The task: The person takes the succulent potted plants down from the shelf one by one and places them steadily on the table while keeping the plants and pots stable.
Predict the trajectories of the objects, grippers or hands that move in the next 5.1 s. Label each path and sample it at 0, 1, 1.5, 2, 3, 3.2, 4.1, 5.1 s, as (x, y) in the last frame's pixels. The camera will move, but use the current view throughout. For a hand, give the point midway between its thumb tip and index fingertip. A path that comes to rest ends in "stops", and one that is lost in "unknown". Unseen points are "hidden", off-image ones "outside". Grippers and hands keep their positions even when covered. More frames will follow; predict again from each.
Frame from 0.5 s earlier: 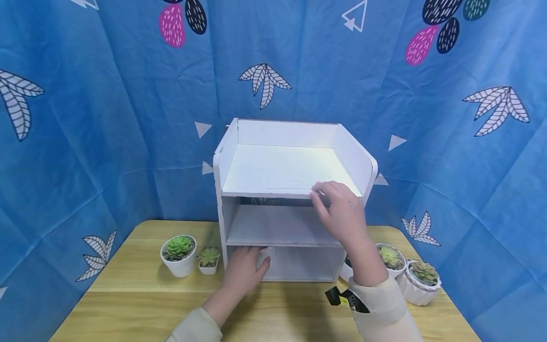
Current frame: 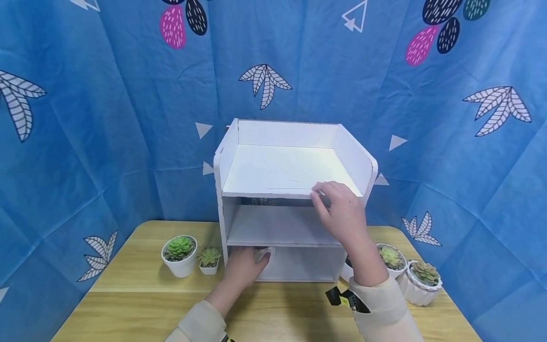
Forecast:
dark red succulent in white ribbed pot: (263, 254) (263, 251) (262, 251) (261, 252) (262, 258) (262, 261) (260, 269) (251, 273)
left hand: (261, 247) (261, 244) (262, 244) (260, 245) (257, 250) (256, 253) (256, 265) (249, 268)

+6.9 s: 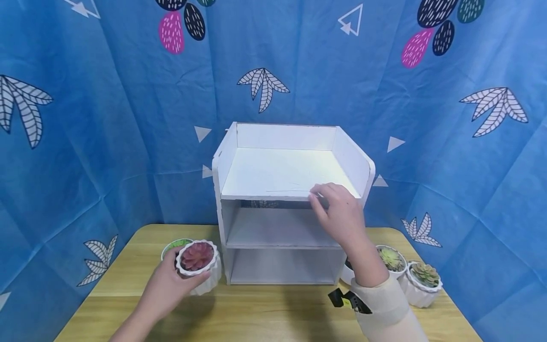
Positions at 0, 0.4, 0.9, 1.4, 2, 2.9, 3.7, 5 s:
dark red succulent in white ribbed pot: (199, 266) (185, 262) (168, 254) (155, 247) (139, 247) (133, 256) (136, 265) (138, 272)
left hand: (194, 259) (179, 257) (162, 248) (148, 242) (130, 243) (124, 251) (127, 261) (129, 268)

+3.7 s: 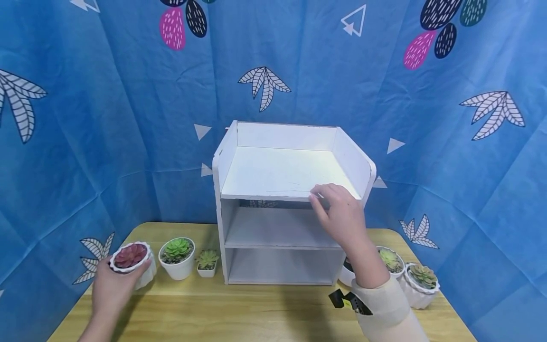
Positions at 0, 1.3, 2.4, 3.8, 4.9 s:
left hand: (124, 260) (127, 267) (125, 272) (153, 244) (214, 232)

